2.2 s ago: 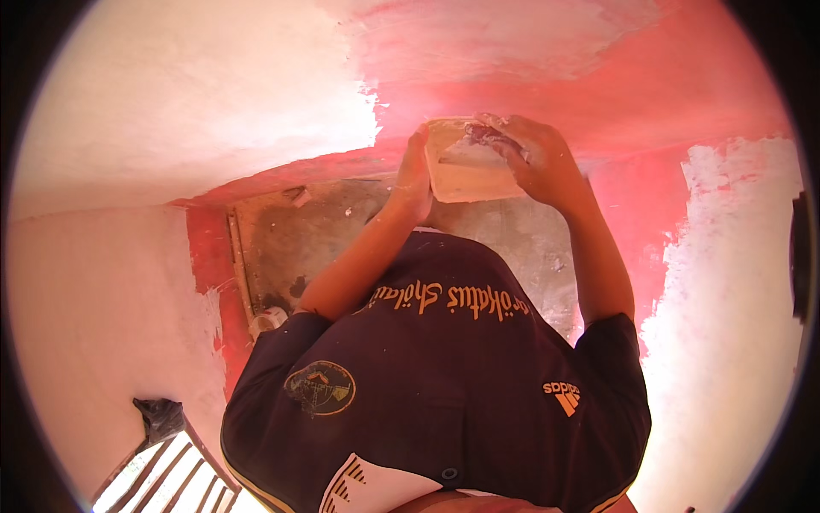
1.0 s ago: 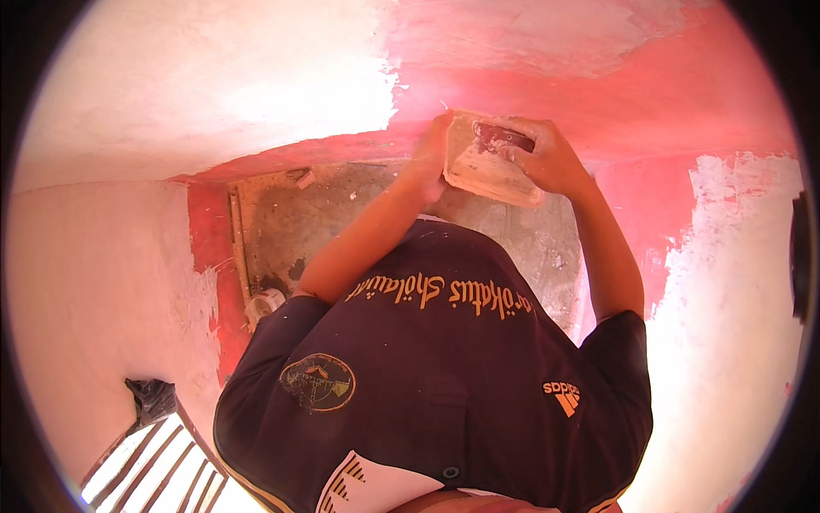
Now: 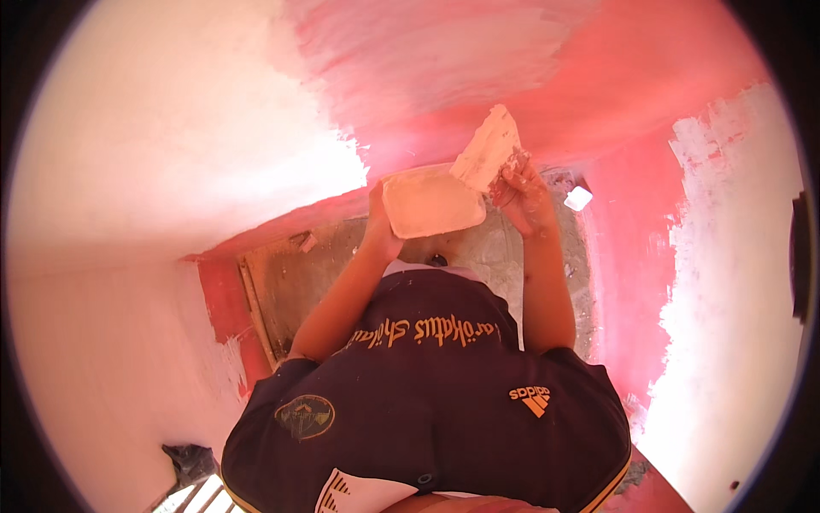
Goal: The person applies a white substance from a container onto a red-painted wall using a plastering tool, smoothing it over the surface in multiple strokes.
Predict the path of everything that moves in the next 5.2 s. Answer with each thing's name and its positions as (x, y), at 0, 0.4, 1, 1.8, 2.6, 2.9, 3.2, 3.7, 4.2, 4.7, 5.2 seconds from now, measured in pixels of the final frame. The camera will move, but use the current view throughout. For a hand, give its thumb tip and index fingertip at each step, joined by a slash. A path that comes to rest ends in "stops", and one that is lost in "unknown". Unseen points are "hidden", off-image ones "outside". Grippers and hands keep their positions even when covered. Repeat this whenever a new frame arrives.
rectangular plastic putty container: (433, 201) (383, 214) (266, 237) (251, 237) (250, 234) (242, 236) (237, 237) (232, 233) (239, 237) (247, 238) (256, 241)
putty-covered plastering scraper: (492, 154) (536, 136) (402, 166) (487, 145) (486, 125) (434, 148) (351, 171) (353, 167) (348, 170) (392, 155) (551, 118)
left hand: (398, 181)/(425, 176) (339, 202)/(365, 193) (233, 227)/(251, 217) (210, 226)/(235, 218) (207, 227)/(233, 214) (200, 231)/(227, 217) (195, 231)/(224, 218) (217, 241)/(218, 221) (204, 236)/(223, 223) (241, 242)/(235, 222) (248, 239)/(248, 225)
right hand: (508, 167)/(504, 143) (534, 146)/(541, 135) (398, 174)/(405, 163) (475, 152)/(475, 155) (456, 141)/(456, 140) (435, 167)/(434, 164) (343, 187)/(349, 179) (341, 179)/(344, 170) (341, 188)/(347, 184) (377, 174)/(381, 170) (545, 132)/(541, 130)

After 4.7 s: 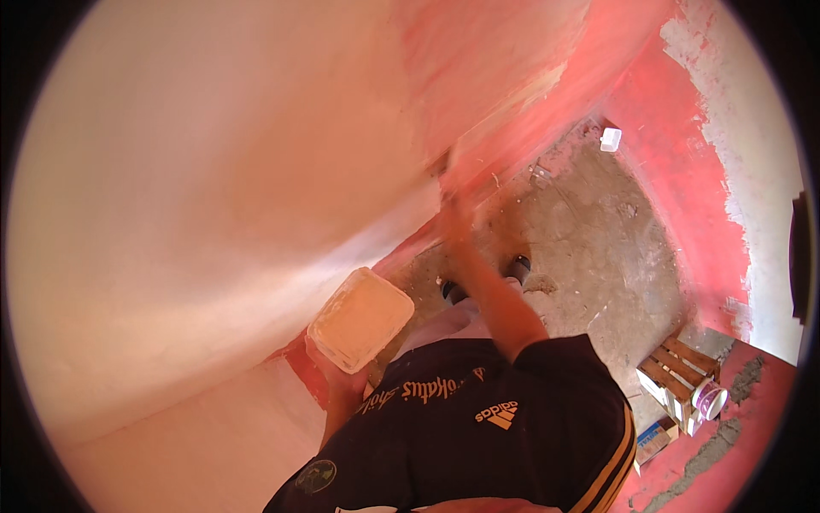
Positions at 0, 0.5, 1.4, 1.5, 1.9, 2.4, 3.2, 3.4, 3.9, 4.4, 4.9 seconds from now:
rectangular plastic putty container: (361, 321) (373, 319) (439, 253) (446, 253) (450, 251) (424, 270) (362, 324) (366, 328) (368, 335) (373, 332) (384, 319)
putty-covered plastering scraper: (450, 173) (570, 73) (482, 160) (537, 122) (472, 161) (479, 150) (487, 174) (473, 151) (460, 161) (440, 171) (494, 154)
left hand: (358, 328)/(338, 310) (365, 321)/(354, 307) (377, 275)/(400, 246) (386, 274)/(410, 245) (390, 275)/(413, 242) (385, 277)/(397, 260) (306, 336)/(332, 310) (307, 340)/(334, 313) (311, 343)/(340, 320) (314, 342)/(352, 316) (323, 327)/(355, 302)
right hand: (445, 198)/(445, 192) (572, 89)/(567, 88) (499, 181)/(494, 167) (545, 139)/(540, 136) (491, 175)/(477, 165) (481, 170)/(482, 159) (487, 197)/(486, 189) (476, 176)/(476, 167) (458, 190)/(455, 177) (442, 206)/(442, 193) (483, 178)/(485, 167)

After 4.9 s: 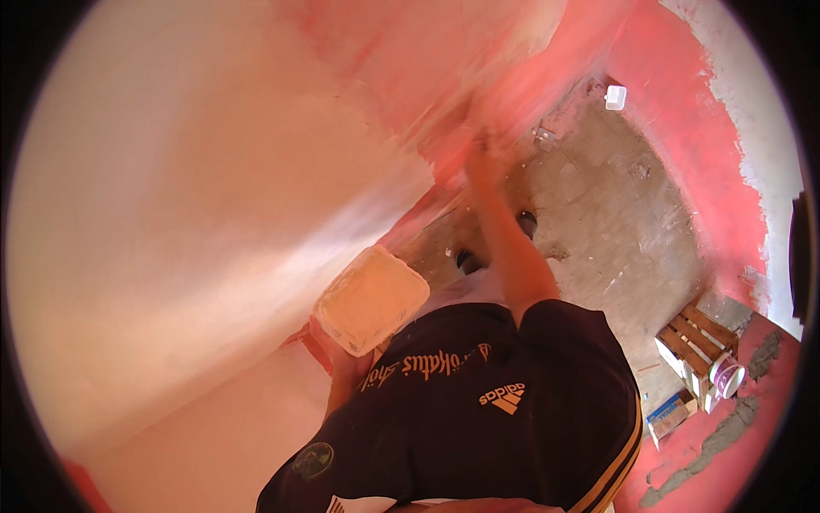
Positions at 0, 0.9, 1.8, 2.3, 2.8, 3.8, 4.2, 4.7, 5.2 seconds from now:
rectangular plastic putty container: (372, 300) (436, 224) (424, 238) (376, 291) (363, 304) (404, 267) (417, 263) (399, 278) (371, 292)
putty-covered plastering scraper: (478, 121) (456, 132) (532, 27) (523, 56) (513, 90) (459, 120) (548, 41) (533, 72) (458, 140)
left hand: (312, 313)/(343, 286) (372, 247)/(396, 220) (352, 275)/(380, 232) (319, 313)/(344, 282) (330, 318)/(328, 297) (361, 276)/(368, 255) (340, 279)/(377, 244) (326, 292)/(363, 257) (307, 305)/(339, 275)
right hand: (469, 147)/(470, 135) (480, 148)/(471, 134) (534, 47)/(527, 44) (533, 78)/(524, 70) (519, 96)/(512, 97) (456, 140)/(452, 135) (548, 56)/(544, 54) (534, 91)/(529, 84) (473, 158)/(471, 150)

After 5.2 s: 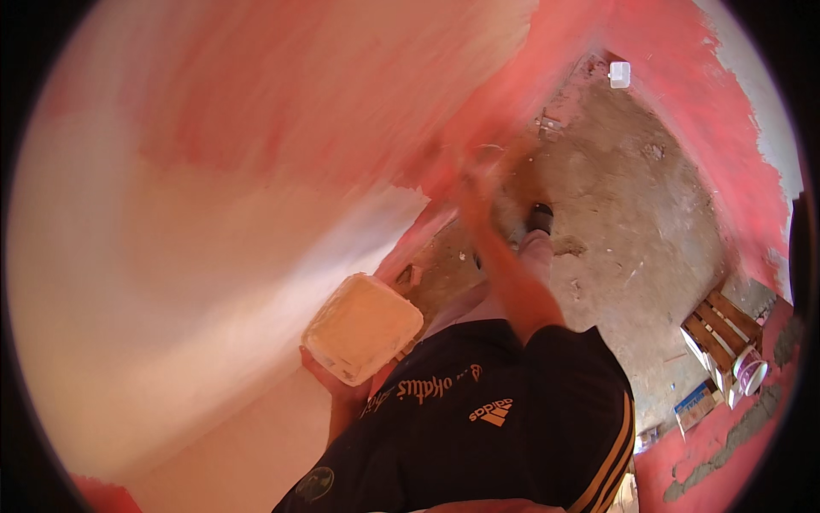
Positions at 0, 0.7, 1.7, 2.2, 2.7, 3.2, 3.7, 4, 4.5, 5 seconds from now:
putty-covered plastering scraper: (452, 149) (509, 96) (421, 174) (521, 34) (557, 34) (501, 135) (429, 215) (483, 94) (527, 77) (507, 100)
right hand: (470, 167)/(469, 157) (509, 109)/(512, 109) (422, 200)/(422, 182) (515, 55)/(513, 55) (555, 46)/(547, 46) (493, 154)/(491, 148) (442, 211)/(441, 205) (472, 125)/(473, 119) (519, 89)/(516, 87) (516, 114)/(509, 116)

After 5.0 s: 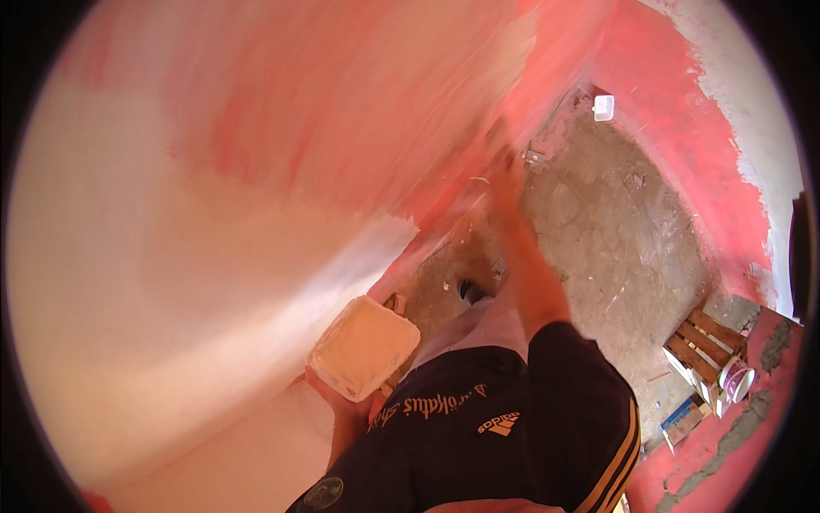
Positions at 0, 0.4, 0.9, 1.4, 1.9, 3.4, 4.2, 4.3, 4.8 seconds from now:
rectangular plastic putty container: (364, 349) (370, 344) (369, 341) (358, 346) (348, 354) (365, 352) (363, 360) (364, 360) (395, 308)
putty-covered plastering scraper: (500, 139) (435, 174) (506, 74) (557, 46) (505, 95) (500, 94) (515, 159) (524, 165) (469, 251)
left hand: (307, 362)/(334, 333) (308, 361)/(338, 331) (309, 356)/(336, 329) (304, 357)/(330, 332) (295, 368)/(323, 340) (310, 368)/(334, 341) (323, 376)/(338, 351) (327, 373)/(339, 348) (330, 315)/(361, 287)
right hand: (507, 152)/(500, 154) (448, 197)/(459, 181) (501, 106)/(497, 104) (575, 53)/(556, 56) (521, 109)/(506, 119) (504, 124)/(500, 114) (513, 157)/(490, 132) (518, 166)/(492, 136) (485, 243)/(485, 195)

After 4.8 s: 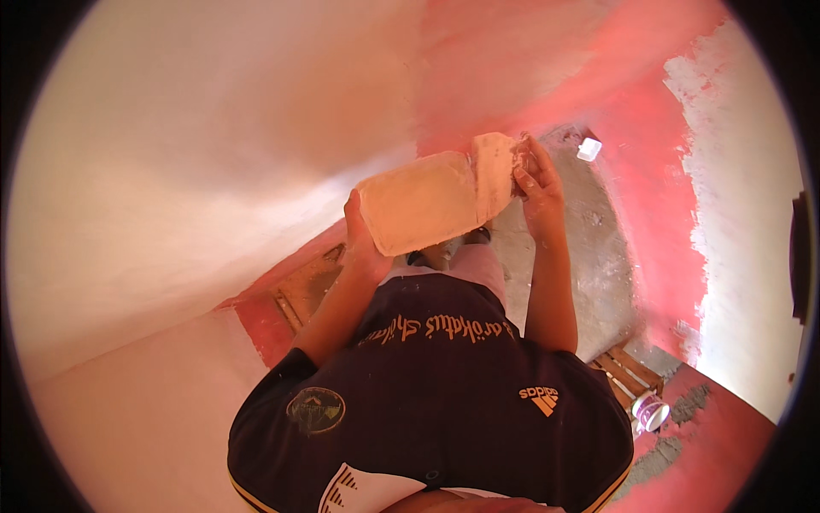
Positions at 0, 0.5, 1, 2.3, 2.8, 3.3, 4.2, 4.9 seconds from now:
rectangular plastic putty container: (418, 203) (474, 189) (541, 190) (545, 182) (526, 175) (534, 179) (533, 176) (536, 181)
putty-covered plastering scraper: (500, 173) (550, 167) (602, 170) (608, 164) (601, 183) (634, 161) (623, 168) (600, 172)
left hand: (353, 189)/(389, 176) (413, 172)/(445, 159) (483, 176)/(512, 162) (492, 179)/(513, 159) (461, 181)/(489, 154) (477, 192)/(487, 163) (475, 187)/(487, 156) (486, 193)/(490, 167)
right hand: (520, 167)/(524, 138) (572, 163)/(578, 134) (618, 171)/(616, 149) (625, 169)/(630, 148) (618, 179)/(622, 152) (651, 161)/(652, 141) (642, 173)/(635, 158) (603, 154)/(580, 135)

